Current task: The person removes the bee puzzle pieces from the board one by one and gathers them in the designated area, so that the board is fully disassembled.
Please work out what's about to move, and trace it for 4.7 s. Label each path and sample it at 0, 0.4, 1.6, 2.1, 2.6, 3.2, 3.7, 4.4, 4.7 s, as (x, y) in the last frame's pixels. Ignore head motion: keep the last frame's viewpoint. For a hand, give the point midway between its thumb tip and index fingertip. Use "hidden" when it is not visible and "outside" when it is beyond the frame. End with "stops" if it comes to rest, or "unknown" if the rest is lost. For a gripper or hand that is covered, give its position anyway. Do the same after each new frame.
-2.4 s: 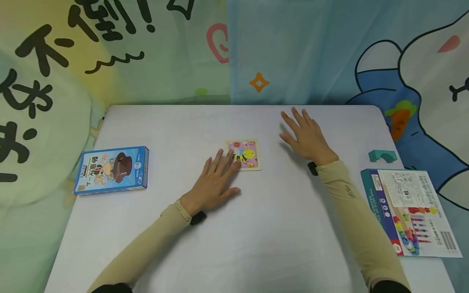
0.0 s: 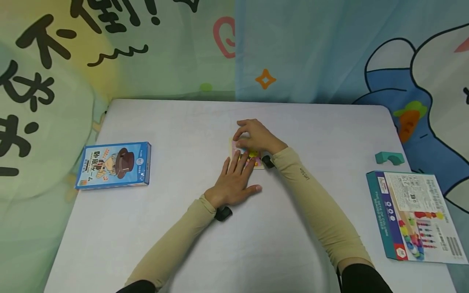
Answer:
pink corner puzzle piece with red patch: (236, 144) (236, 144) (237, 143) (236, 143) (235, 144) (234, 145) (233, 145) (241, 139) (255, 134)
right hand: (242, 142) (242, 144) (241, 143) (240, 143) (241, 141) (240, 143) (241, 142) (249, 137) (261, 132)

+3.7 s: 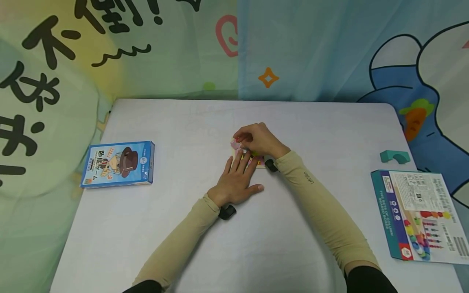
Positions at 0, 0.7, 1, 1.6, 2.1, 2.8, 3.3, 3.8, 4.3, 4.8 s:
pink corner puzzle piece with red patch: (236, 144) (244, 138) (257, 133) (282, 124) (287, 125) (281, 129) stops
right hand: (244, 141) (251, 136) (264, 131) (288, 123) (294, 124) (288, 128) stops

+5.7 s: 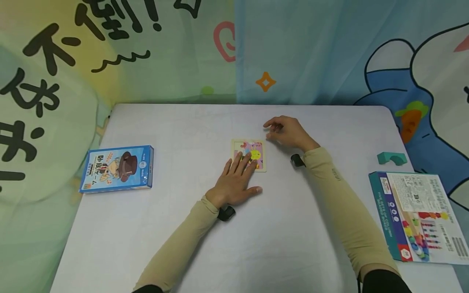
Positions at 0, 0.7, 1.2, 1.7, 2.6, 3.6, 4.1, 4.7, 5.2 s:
pink edge puzzle piece with red tab: (247, 146) (247, 146) (248, 146) (247, 147) (247, 147) (258, 133) (284, 127) (293, 128) (293, 131)
right hand: (271, 132) (252, 146) (251, 147) (250, 148) (251, 146) (264, 134) (289, 126) (301, 127) (302, 131)

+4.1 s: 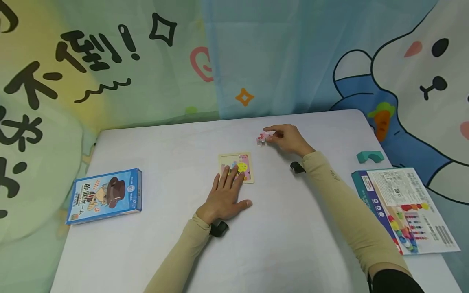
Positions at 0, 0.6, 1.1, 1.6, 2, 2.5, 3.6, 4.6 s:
pink edge puzzle piece with red tab: (265, 137) (274, 136) stops
right hand: (270, 135) (282, 135) (283, 138) (282, 140) (282, 140) (282, 140) (249, 156) (248, 160)

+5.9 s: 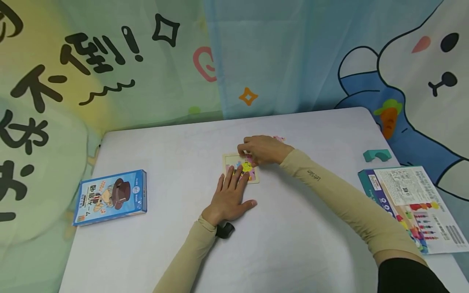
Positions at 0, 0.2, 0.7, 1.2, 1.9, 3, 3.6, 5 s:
pink corner puzzle piece with yellow patch: (248, 158) (248, 158) (249, 158) (250, 158) (256, 149) (296, 136) (296, 137) hidden
right hand: (254, 161) (254, 160) (254, 161) (253, 159) (257, 151) (297, 137) (297, 139) (284, 133)

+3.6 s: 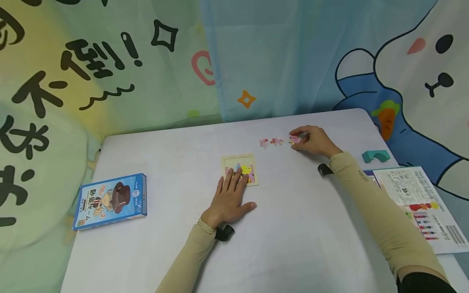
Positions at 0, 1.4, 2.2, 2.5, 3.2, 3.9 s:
right hand: (296, 141) (283, 135) (239, 164) (237, 166) stops

